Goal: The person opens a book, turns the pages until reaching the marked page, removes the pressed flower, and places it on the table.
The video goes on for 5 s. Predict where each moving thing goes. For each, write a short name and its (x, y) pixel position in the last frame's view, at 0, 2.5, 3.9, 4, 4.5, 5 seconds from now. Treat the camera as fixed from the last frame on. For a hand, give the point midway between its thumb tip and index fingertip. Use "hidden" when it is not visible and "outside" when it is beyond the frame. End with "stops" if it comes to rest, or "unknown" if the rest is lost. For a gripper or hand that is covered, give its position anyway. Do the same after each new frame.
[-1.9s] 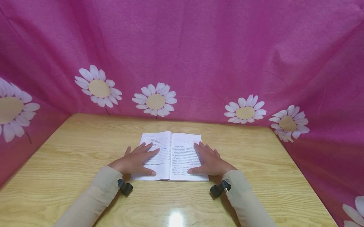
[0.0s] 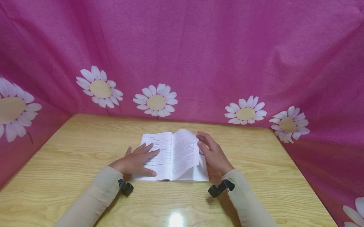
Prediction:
right hand: (199, 136) (171, 158) (168, 165) (168, 165) (180, 153) (193, 150)

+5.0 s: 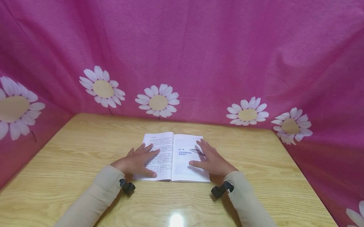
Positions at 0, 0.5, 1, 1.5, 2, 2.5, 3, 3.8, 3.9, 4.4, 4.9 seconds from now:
right hand: (194, 150) (196, 154) (196, 155) (196, 154) (196, 146) (202, 138) (199, 138) (177, 155) (175, 156) (172, 160) (170, 163)

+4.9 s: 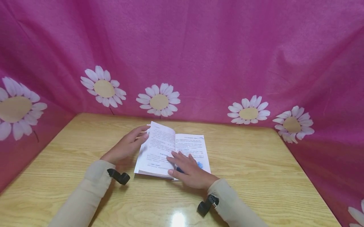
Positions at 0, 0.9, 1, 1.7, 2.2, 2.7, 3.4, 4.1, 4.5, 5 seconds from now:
left hand: (153, 131) (166, 155) stops
right hand: (171, 162) (171, 163) (171, 163) (188, 150) (197, 151) (196, 155) unknown

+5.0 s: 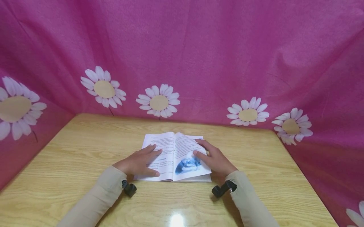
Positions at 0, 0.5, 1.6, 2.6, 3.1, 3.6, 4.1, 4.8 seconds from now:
left hand: (165, 160) (165, 160) (164, 155) (149, 128) (166, 142) (171, 158) (168, 158) (166, 160)
right hand: (195, 145) (200, 140) (180, 157) (173, 160) (172, 162) (172, 162) (179, 155) (195, 153)

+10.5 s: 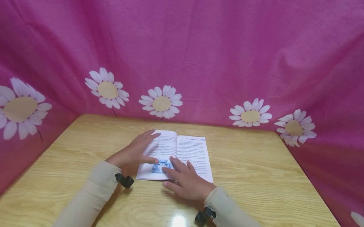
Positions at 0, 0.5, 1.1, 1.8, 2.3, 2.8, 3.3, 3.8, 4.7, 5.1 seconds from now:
left hand: (163, 146) (169, 159) unknown
right hand: (166, 173) (166, 173) (178, 161) (196, 156) unknown

